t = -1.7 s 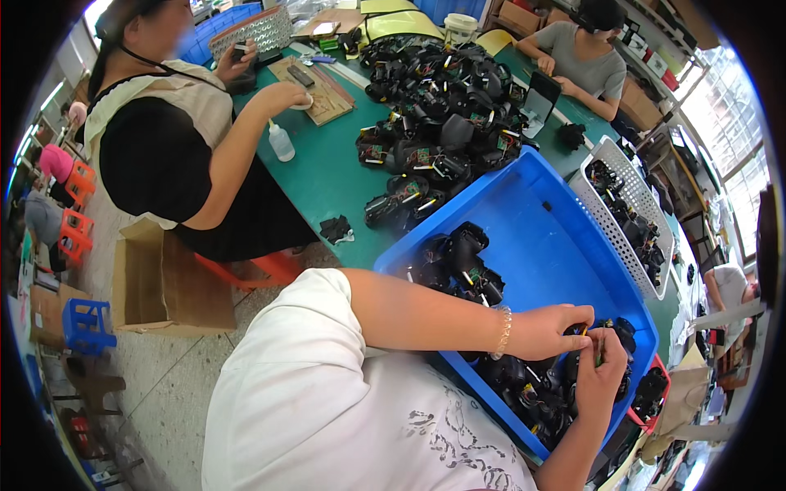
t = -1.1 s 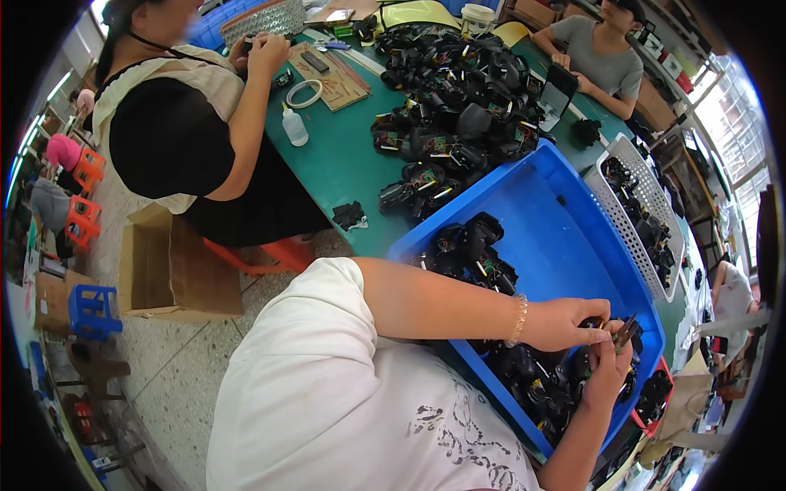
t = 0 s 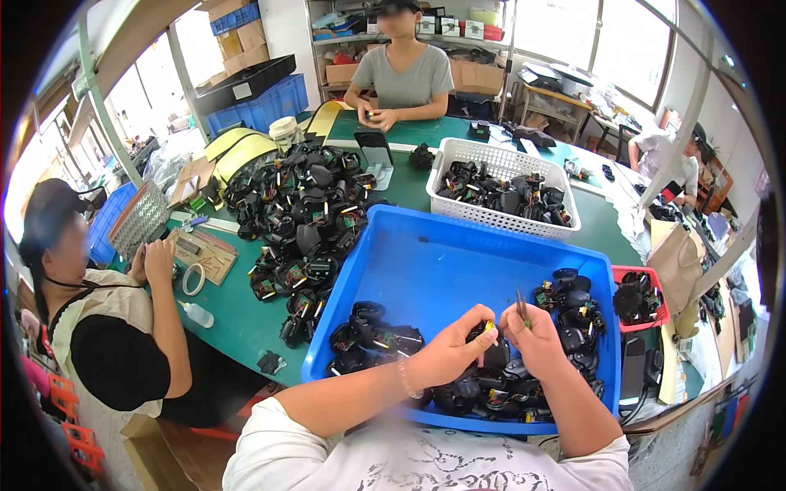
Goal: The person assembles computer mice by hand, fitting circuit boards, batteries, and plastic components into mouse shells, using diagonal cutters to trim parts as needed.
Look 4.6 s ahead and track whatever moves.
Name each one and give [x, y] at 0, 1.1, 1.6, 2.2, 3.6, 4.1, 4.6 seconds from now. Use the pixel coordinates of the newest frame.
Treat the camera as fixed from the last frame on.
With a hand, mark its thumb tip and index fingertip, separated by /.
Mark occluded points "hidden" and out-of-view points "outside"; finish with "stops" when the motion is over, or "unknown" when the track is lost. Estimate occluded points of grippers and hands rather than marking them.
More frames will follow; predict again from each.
green-handled snips: [524, 314] [513, 333] [520, 325] [527, 317] [502, 320] [520, 300] [531, 305]
black mouse shell with wired battery: [485, 346] [482, 345] [475, 345] [483, 343] [471, 345] [464, 345] [460, 340]
strip of black tape: hidden hidden hidden hidden [498, 311] [522, 292] [500, 308]
left hand: [496, 333]/[497, 329] [491, 329]/[493, 328] [487, 326]/[492, 328] [484, 326]/[490, 325] [485, 321]/[488, 322] [476, 309]/[482, 312] [460, 295]/[474, 293]
right hand: [503, 319]/[502, 330] [501, 329]/[507, 335] [497, 332]/[499, 335] [517, 302]/[506, 319] [501, 328]/[516, 323] [516, 313]/[520, 312] [518, 306]/[523, 297]

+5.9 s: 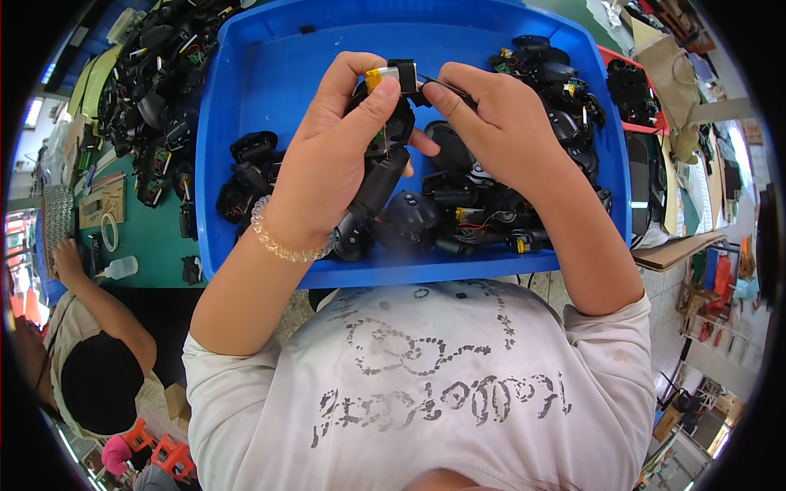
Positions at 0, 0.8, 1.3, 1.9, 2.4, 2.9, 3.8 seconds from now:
green-handled snips: [457, 95] [470, 119] [490, 147] [468, 162] [437, 168] [426, 153] [405, 126]
black mouse shell with wired battery: [384, 147] [394, 165] [394, 171] [397, 184] [396, 190] [413, 173] [378, 165]
left hand: [389, 79]/[400, 78] [397, 83]/[427, 96] [378, 72]/[442, 98] [391, 81]/[454, 118] [404, 98]/[448, 138] [398, 83]/[458, 126] [366, 70]/[420, 107]
right hand: [428, 91]/[458, 107] [431, 116]/[427, 79] [440, 124]/[439, 114] [448, 151]/[441, 134] [440, 157]/[438, 149] [439, 139]/[442, 126] [420, 145]/[403, 116]

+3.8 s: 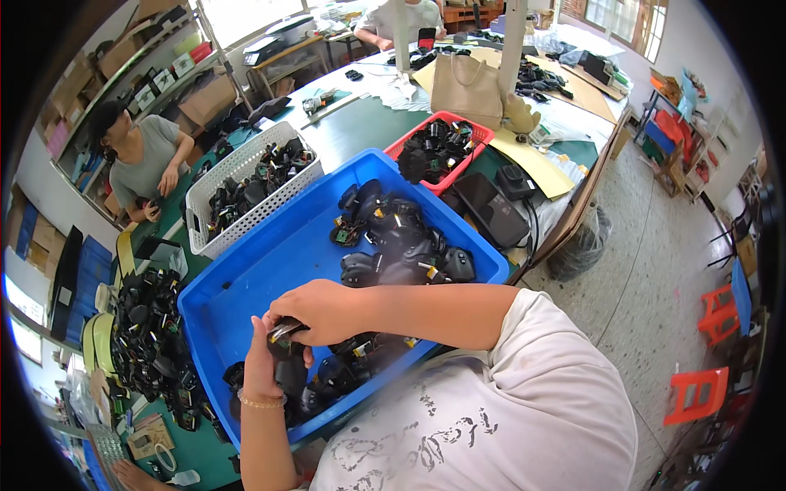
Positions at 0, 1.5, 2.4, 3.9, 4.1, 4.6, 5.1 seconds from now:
green-handled snips: [286, 329] hidden hidden hidden hidden [311, 262] [299, 268]
black mouse shell with wired battery: [287, 356] [237, 163] [263, 175] hidden hidden hidden hidden
strip of black tape: hidden [292, 317] [306, 323] [303, 325] [305, 326] [305, 328] [297, 322]
left hand: [250, 314]/[291, 312] [266, 317]/[276, 309] [316, 334]/[303, 314] [303, 327]/[295, 316] [306, 329]/[299, 317] [306, 329]/[298, 318] [300, 326]/[291, 311]
right hand: [300, 334]/[283, 325] [236, 153]/[243, 138] [275, 173]/[273, 161] [352, 246]/[344, 245] [348, 252]/[344, 253] [324, 275]/[321, 262] [315, 266]/[296, 256]

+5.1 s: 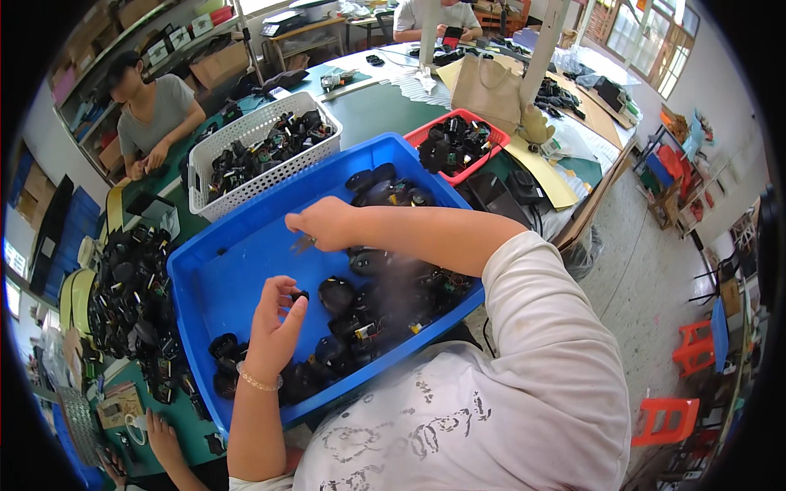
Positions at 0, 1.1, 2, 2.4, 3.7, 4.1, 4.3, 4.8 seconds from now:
green-handled snips: [303, 242] [308, 250] [298, 223] hidden hidden [332, 254] [336, 251] [338, 283]
black mouse shell with wired battery: hidden [288, 280] [300, 247] [301, 247] [286, 317] [284, 302] [289, 308] [298, 316]
left hand: [304, 301]/[295, 284] [271, 280]/[288, 278] [316, 298]/[323, 292] [308, 291]/[284, 264] [264, 292]/[284, 278] [255, 284]/[274, 265] [263, 282]/[280, 268] [295, 299]/[294, 279]
right hand: [320, 242]/[302, 229] [284, 249]/[284, 247] [289, 246]/[269, 229] [268, 257]/[260, 240] [297, 295]/[298, 280] [309, 281]/[303, 269] [308, 274]/[303, 260] [313, 300]/[308, 286]

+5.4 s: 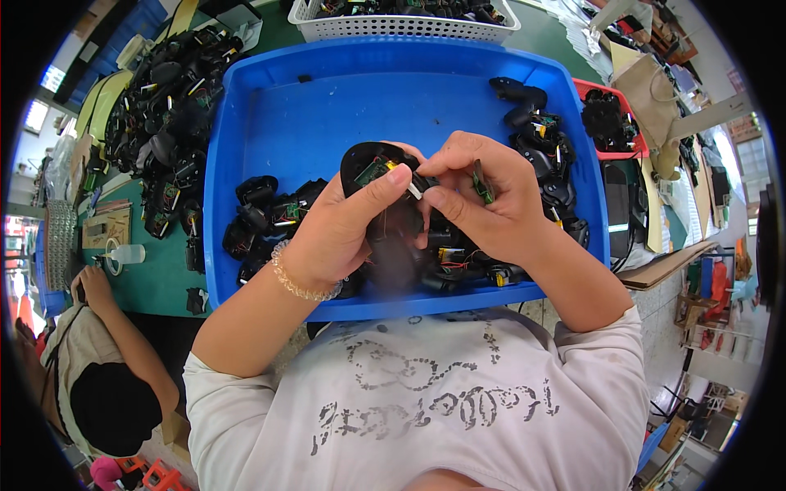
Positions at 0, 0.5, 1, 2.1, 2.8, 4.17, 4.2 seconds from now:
green-handled snips: [480, 184] [468, 169] [456, 155] [444, 177] [458, 179] [437, 168] [437, 168]
black mouse shell with wired battery: [383, 196] [388, 202] [378, 198] [370, 199] [364, 196] [374, 195] [374, 195]
strip of black tape: hidden hidden [411, 177] hidden [408, 174] [419, 154] [418, 154]
left hand: [398, 160]/[421, 164] [406, 176]/[419, 166] [392, 180]/[406, 163] [396, 188]/[400, 165] [389, 187]/[392, 160] [401, 167]/[401, 147] [402, 167]/[402, 148]
right hand: [430, 196]/[427, 175] [430, 181]/[430, 184] [425, 159]/[425, 175] [413, 183]/[417, 189] [428, 161]/[417, 172] [424, 178]/[431, 167] [425, 178]/[431, 167]

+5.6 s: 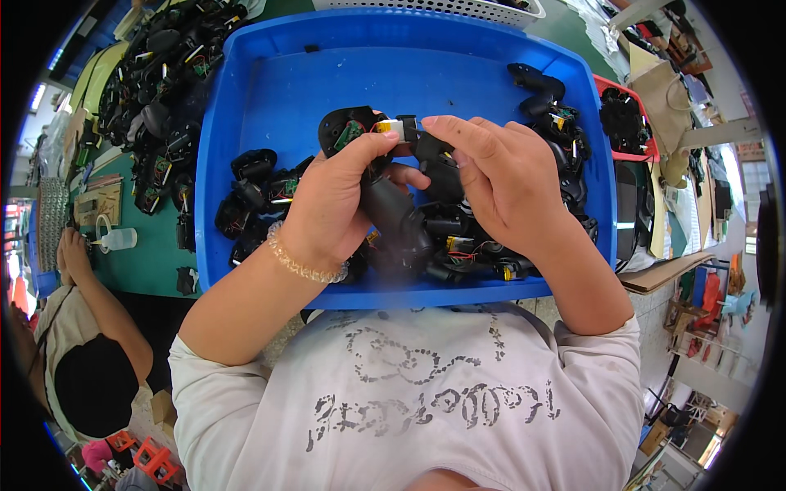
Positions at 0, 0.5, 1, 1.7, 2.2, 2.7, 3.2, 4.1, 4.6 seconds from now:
green-handled snips: hidden [443, 124] [448, 141] [455, 167] [423, 176] [456, 164] [485, 209] [486, 206] [484, 194]
black mouse shell with wired battery: [372, 172] [364, 174] [346, 164] [367, 176] [383, 183] [398, 180] [401, 192] [400, 183] [398, 173]
left hand: [388, 131]/[395, 129] [379, 134]/[385, 128] [370, 134]/[367, 121] [385, 149]/[384, 131] [398, 152]/[410, 150] [402, 137]/[415, 139] [403, 153]/[417, 148] [395, 154]/[415, 140] [391, 140]/[407, 129]
right hand: [464, 156]/[427, 127] [472, 157]/[432, 138] [465, 176]/[415, 138] [429, 179]/[446, 132] [430, 183]/[435, 156] [448, 164]/[447, 139] [445, 175]/[451, 162] [445, 210]/[441, 202] [450, 189]/[453, 179]

